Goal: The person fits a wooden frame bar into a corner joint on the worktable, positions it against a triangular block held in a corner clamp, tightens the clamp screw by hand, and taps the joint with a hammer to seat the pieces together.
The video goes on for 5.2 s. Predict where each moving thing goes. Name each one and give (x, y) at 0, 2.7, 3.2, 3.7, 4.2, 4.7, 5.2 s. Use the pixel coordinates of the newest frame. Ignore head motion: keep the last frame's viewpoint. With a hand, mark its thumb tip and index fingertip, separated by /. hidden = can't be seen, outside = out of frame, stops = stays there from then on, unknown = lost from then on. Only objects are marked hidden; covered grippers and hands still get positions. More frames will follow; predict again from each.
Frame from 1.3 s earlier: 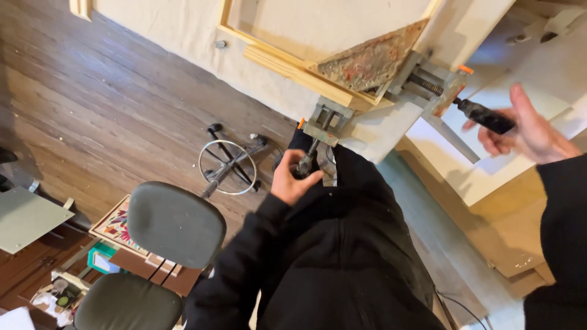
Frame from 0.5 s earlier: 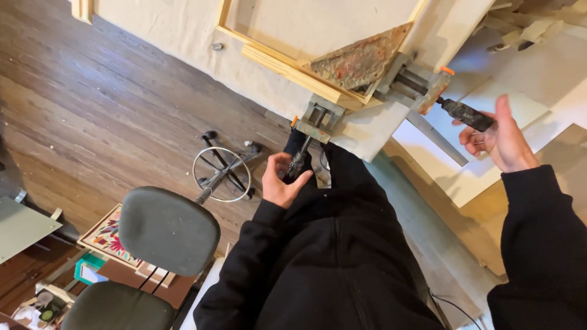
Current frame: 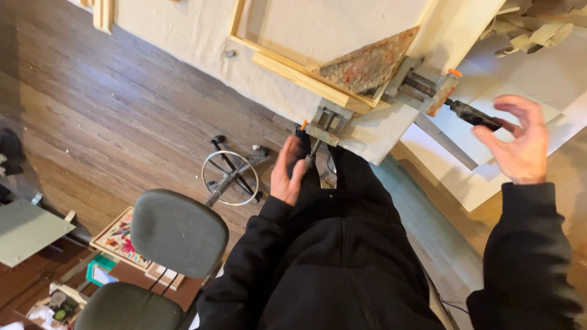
rectangular wooden frame: (280, 58) hidden hidden (334, 75) (319, 52) stops
yellow and black utility knife: hidden hidden outside outside outside (329, 174) (384, 150)
right hand: (481, 127)/(503, 108) (276, 94)/(293, 68) (253, 56)/(262, 39) (259, 68)/(258, 49) (245, 90)/(244, 75) (335, 142)/(353, 112) (387, 124)/(403, 113)

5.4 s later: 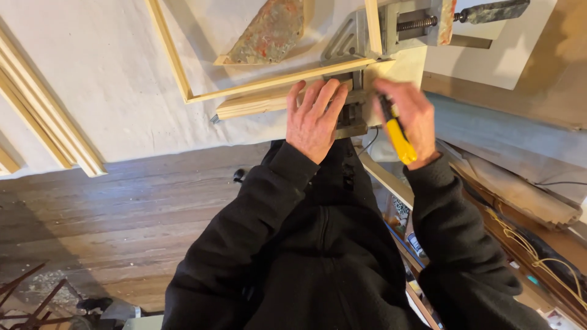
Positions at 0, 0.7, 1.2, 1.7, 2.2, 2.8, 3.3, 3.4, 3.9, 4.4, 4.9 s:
rectangular wooden frame: (275, 82) (275, 82) (275, 82) (275, 82) (275, 82) (275, 82) (275, 82) (275, 82) (275, 82) (262, 67) (254, 86)
yellow and black utility knife: (394, 126) (400, 114) (400, 112) (404, 122) (400, 130) (375, 143) (210, 144) (154, 137) (83, 126) (85, 109) (85, 109)
left hand: (331, 114)/(343, 87) (332, 113)/(343, 85) (331, 112)/(340, 85) (332, 114)/(340, 86) (331, 112)/(340, 86) (308, 163)/(304, 160) (134, 225)/(159, 230) (148, 225)/(174, 234) (174, 205)/(184, 201) (139, 84)/(121, 61) (147, 80)/(133, 53)
right hand: (376, 99)/(381, 83) (376, 101)/(377, 84) (375, 98)/(377, 80) (378, 103)/(381, 86) (378, 104)/(379, 88) (344, 152)/(335, 141) (166, 177)/(171, 176) (126, 177)/(131, 173) (88, 149)/(46, 139) outside outside

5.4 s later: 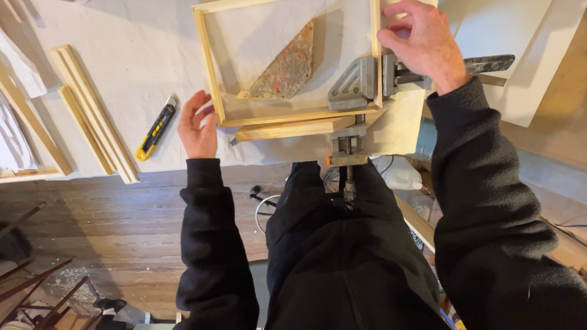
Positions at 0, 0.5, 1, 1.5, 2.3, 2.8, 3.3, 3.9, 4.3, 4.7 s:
rectangular wooden frame: (298, 117) (299, 121) (315, 120) (255, 127) (291, 118) (293, 118) (290, 120) (264, 120) stops
paint-stained triangular block: (287, 69) (295, 67) (350, 77) (349, 84) (339, 99) (334, 101) (330, 103) (333, 96) (334, 96) (337, 85)
short mitred wooden bar: (295, 129) (295, 129) (295, 129) (295, 129) (296, 129) (300, 129) (299, 129) (301, 125) (328, 121) (343, 118)
left hand: (213, 115)/(201, 93) (276, 75)/(278, 49) (334, 80)/(343, 51) (336, 84)/(343, 58) (267, 136)/(279, 115) (270, 137)/(283, 115) (272, 139)/(282, 116) (273, 140)/(284, 114) (302, 140)/(323, 125) (329, 137)/(345, 119)
right hand: (381, 31)/(386, 11) (380, 20)/(382, 11) (379, 24)/(385, 7) (377, 24)/(382, 16) (357, 120)/(323, 93) (359, 118)/(320, 95) (353, 112)/(319, 94) (357, 108)/(331, 86) (356, 105)/(339, 89) (359, 100)/(347, 80)

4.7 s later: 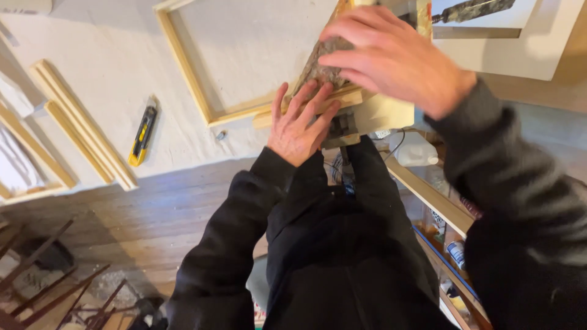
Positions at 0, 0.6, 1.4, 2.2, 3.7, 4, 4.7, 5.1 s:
paint-stained triangular block: (326, 66) (338, 57) (340, 58) (344, 56) (342, 55) (342, 51) (341, 50) (337, 53)
short mitred wooden bar: (336, 101) (336, 103) (337, 102) (341, 101) (295, 115) stops
black clamp screw handle: (480, 8) (480, 8) (480, 8) (480, 8) hidden (464, 30) (466, 29) (461, 32)
left hand: (323, 123)/(337, 102) (324, 123)/(337, 106) (325, 122)/(338, 106) (329, 124)/(341, 108) (362, 118)/(369, 81) (362, 114)/(366, 77) (361, 117)/(366, 80) (359, 117)/(364, 82)
right hand: (347, 80)/(331, 59) (343, 189)/(351, 176) (351, 181)/(337, 178) (355, 182)/(337, 177) unknown

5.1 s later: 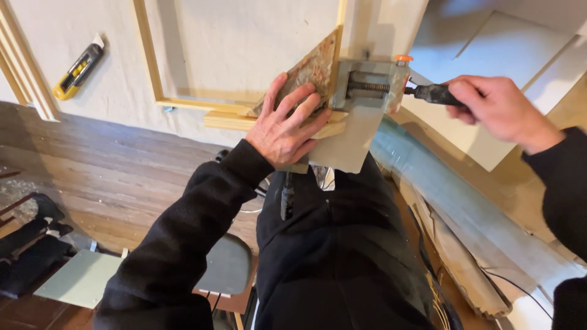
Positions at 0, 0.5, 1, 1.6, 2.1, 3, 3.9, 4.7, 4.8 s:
rectangular wooden frame: (225, 107) (225, 107) (225, 107) (225, 107) (225, 107) (268, 119) (272, 114) (268, 114) (272, 124)
paint-stained triangular block: (314, 69) (317, 67) (328, 73) (329, 73) (335, 73) (326, 97) stops
short mitred wooden bar: (240, 123) (240, 123) (240, 123) (240, 123) (240, 123) (283, 134) (284, 133) (278, 131) (277, 129)
black clamp screw handle: (442, 94) (439, 89) (454, 99) hidden hidden hidden hidden hidden hidden
left hand: (315, 141)/(328, 110) (317, 145)/(331, 112) (315, 146)/(332, 115) (314, 144)/(332, 117) (309, 138)/(339, 121) (235, 111)/(248, 104) (235, 109)/(246, 99) stops
right hand: (457, 90)/(446, 94) (434, 100)/(456, 109) (393, 168)/(396, 163) (288, 193)/(295, 196) (309, 164)/(342, 156) (317, 157)/(334, 145) (322, 163)/(327, 145) (337, 140)/(352, 138) (336, 128)/(352, 133)

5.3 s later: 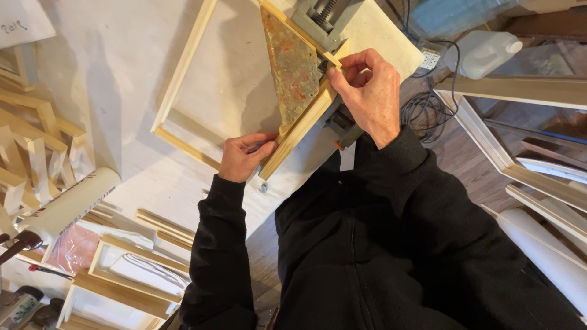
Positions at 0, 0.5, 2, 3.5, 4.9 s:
black clamp screw handle: hidden hidden (402, 160) (385, 167) (395, 162)
right hand: (332, 71)/(346, 68) (334, 70)/(346, 68) (383, 70)/(388, 67) (379, 171)/(383, 153) (360, 68)/(366, 53)

